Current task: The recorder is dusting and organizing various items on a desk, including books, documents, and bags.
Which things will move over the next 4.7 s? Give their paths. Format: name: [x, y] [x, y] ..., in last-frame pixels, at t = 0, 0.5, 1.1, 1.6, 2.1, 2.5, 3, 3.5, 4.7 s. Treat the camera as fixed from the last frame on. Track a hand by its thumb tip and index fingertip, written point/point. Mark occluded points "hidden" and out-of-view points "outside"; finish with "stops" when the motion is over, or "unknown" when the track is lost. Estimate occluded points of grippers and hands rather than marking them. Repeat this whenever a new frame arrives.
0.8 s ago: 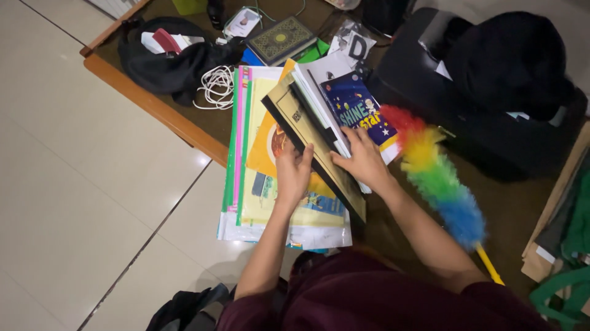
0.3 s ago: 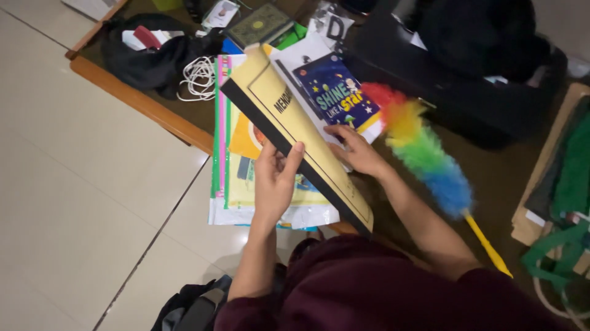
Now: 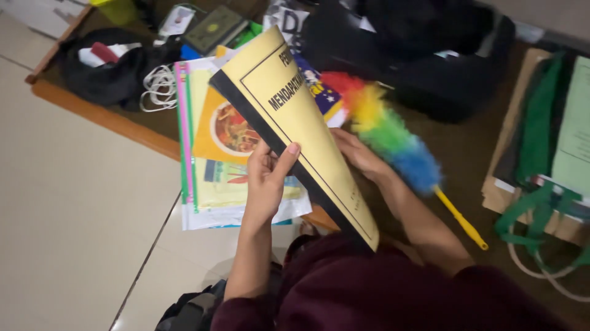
yellow booklet with black spine: [295, 138] [437, 128] outside outside outside outside outside stops
light green booklet with black spine: hidden [343, 80] [343, 80] [343, 80] [343, 80] [343, 80] [343, 80] [343, 80] [294, 158]
bundle of papers topped by blue 'Shine Like a Star' book: [318, 90] [318, 90] [318, 90] [318, 90] [318, 90] [318, 90] [318, 90] [318, 90] [332, 133]
left hand: [294, 145]/[294, 131] [456, 123]/[459, 107] outside outside outside outside [550, 95]/[546, 81] [391, 138]/[384, 127] [308, 163]/[305, 164]
right hand: [329, 138]/[318, 132] [516, 145]/[510, 137] outside outside outside outside outside [498, 132]/[499, 119] [332, 177]/[328, 155]

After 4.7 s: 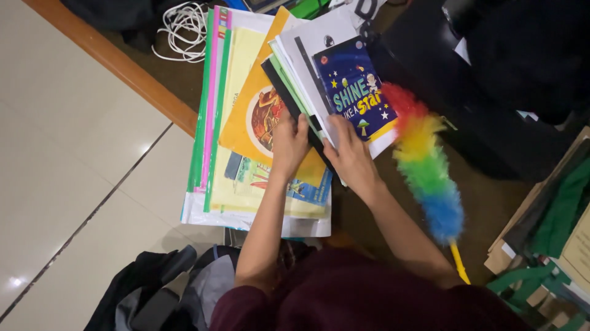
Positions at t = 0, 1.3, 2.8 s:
light green booklet with black spine: [297, 103] [346, 139] outside
bundle of papers topped by blue 'Shine Like a Star' book: [341, 92] [358, 62] [358, 62]
left hand: [304, 115]/[300, 116] [324, 143]/[326, 123] outside
right hand: [325, 142]/[332, 115] [376, 140]/[354, 125] outside

